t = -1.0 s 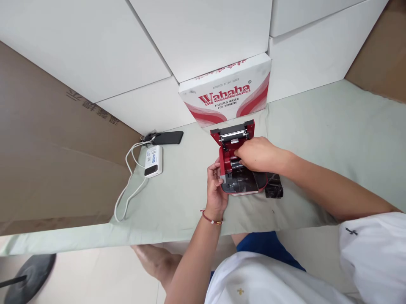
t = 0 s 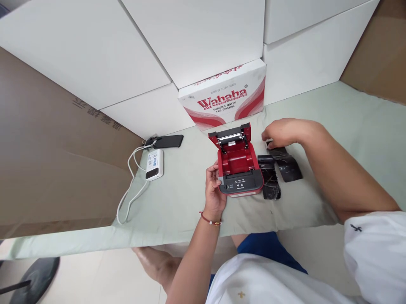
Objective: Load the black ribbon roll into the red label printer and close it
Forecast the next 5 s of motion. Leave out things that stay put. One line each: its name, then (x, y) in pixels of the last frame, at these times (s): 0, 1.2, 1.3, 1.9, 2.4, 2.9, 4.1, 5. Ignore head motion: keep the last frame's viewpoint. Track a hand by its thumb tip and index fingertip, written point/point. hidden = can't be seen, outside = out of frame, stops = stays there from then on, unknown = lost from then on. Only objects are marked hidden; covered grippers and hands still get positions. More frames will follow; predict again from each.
black ribbon roll: (266, 161) (237, 165) (238, 167) (238, 167) (237, 169) (236, 183) (236, 183) (262, 139)
left hand: (221, 179)/(217, 167) (220, 177)/(218, 168) (220, 178)/(217, 168) (236, 193)/(238, 180) (232, 199)/(239, 189) (207, 183)/(216, 168) (220, 176)/(210, 158) (222, 177)/(219, 161)
right hand: (270, 146)/(265, 142) (241, 166)/(242, 165) (240, 167)/(243, 165) (240, 167)/(240, 168) (237, 148)/(233, 148) (255, 172)/(254, 176) (235, 168)/(234, 172) (262, 140)/(252, 138)

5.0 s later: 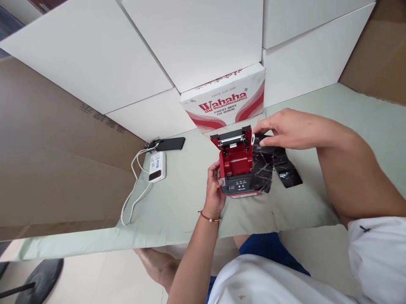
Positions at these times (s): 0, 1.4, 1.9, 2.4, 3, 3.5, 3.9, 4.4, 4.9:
black ribbon roll: (280, 155) (240, 161) (240, 168) (240, 186) (240, 186) (240, 186) (240, 186) (238, 166) (281, 145)
black ribbon roll: (262, 141) (273, 180) stops
left hand: (223, 178)/(220, 163) (223, 178)/(220, 164) (223, 178)/(220, 164) (213, 178)/(209, 160) (219, 178)/(222, 172) (223, 179)/(211, 168) (224, 179)/(217, 170) stops
right hand: (262, 142)/(253, 140) (239, 160)/(233, 158) (234, 161)/(235, 166) (245, 156)/(242, 155) (253, 170)/(256, 172) (252, 190)/(257, 193) (238, 158)/(241, 162) (243, 166)/(239, 165) (279, 144)/(279, 142)

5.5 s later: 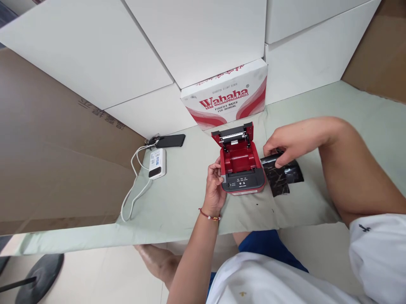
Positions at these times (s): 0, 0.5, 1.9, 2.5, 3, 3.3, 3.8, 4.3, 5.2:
black ribbon roll: (291, 169) (291, 169) (291, 169) (291, 169) (291, 169) (291, 169) (291, 169) (291, 169) (281, 146)
black ribbon roll: (271, 160) (239, 163) (240, 165) (237, 178) (237, 178) (237, 178) (237, 178) (239, 165) (271, 170)
left hand: (224, 177)/(219, 169) (224, 177)/(219, 168) (243, 195)/(250, 192) (222, 186)/(221, 169) (223, 177)/(219, 162) (224, 176)/(203, 150) (225, 176)/(213, 155) (224, 176)/(218, 157) (223, 176)/(219, 157)
right hand: (278, 165)/(274, 164) (244, 162)/(244, 162) (241, 148)/(237, 147) (257, 169)/(256, 173) (253, 170)/(252, 172) (253, 179)/(255, 182) (240, 156)/(240, 159) (244, 166)/(238, 165) (275, 141)/(271, 138)

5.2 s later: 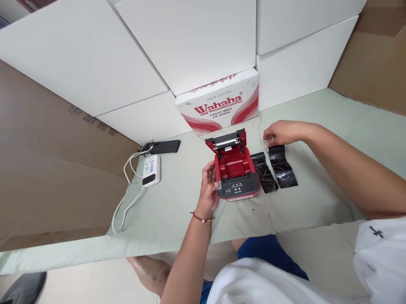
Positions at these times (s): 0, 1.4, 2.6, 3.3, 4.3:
black ribbon roll: (276, 150) (233, 168) stops
left hand: (219, 181)/(215, 162) (219, 181)/(215, 162) (215, 181)/(210, 160) (214, 182)/(218, 175) (220, 183)/(215, 169)
right hand: (270, 145)/(266, 142) (234, 166)/(227, 171) (242, 148)/(230, 139) (252, 176)/(259, 178) (233, 169)/(235, 170)

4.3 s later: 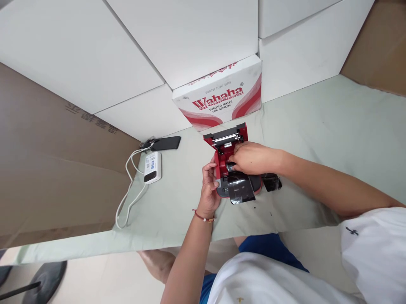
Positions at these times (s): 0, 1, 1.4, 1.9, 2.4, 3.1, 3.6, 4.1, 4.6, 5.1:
black ribbon roll: (235, 167) (280, 147) stops
black ribbon roll: (271, 181) (271, 181) (265, 159) (235, 166) (232, 168) (236, 168) (236, 188) (235, 182) stops
left hand: (220, 181)/(215, 166) (219, 182)/(215, 166) (219, 182)/(215, 166) (219, 183)/(215, 166) (220, 182)/(215, 167) (238, 200)/(243, 187) (237, 205)/(247, 197) (211, 179)/(216, 169) (217, 182)/(208, 162) (208, 170)/(211, 160)
right hand: (234, 166)/(236, 167) (274, 145)/(271, 144) (273, 162)/(265, 161) (239, 165)/(239, 165) (243, 178)/(241, 178) (247, 195)/(244, 193) (248, 171)/(249, 169) (254, 180)/(254, 181) (248, 168)/(248, 172) (256, 180)/(253, 177)

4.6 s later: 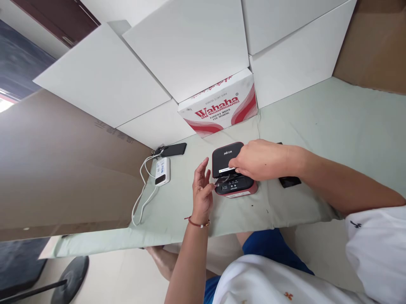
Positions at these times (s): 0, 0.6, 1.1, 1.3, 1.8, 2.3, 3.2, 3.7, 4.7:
black ribbon roll: (289, 180) (289, 180) (289, 180) (289, 180) (289, 180) (289, 180) (274, 151) (234, 163) (233, 169)
black ribbon roll: (227, 180) (227, 180) (227, 180) (227, 180) (229, 166) (230, 166) (257, 169) stops
left hand: (216, 181)/(208, 163) (207, 170)/(210, 162) (216, 179)/(202, 160) (217, 179)/(199, 158) (216, 179)/(210, 162) (217, 179)/(214, 163) (216, 179)/(213, 163) (216, 179)/(214, 163) (214, 179)/(210, 162)
right hand: (241, 167)/(243, 171) (250, 178)/(248, 176) (248, 177)/(249, 179) unknown

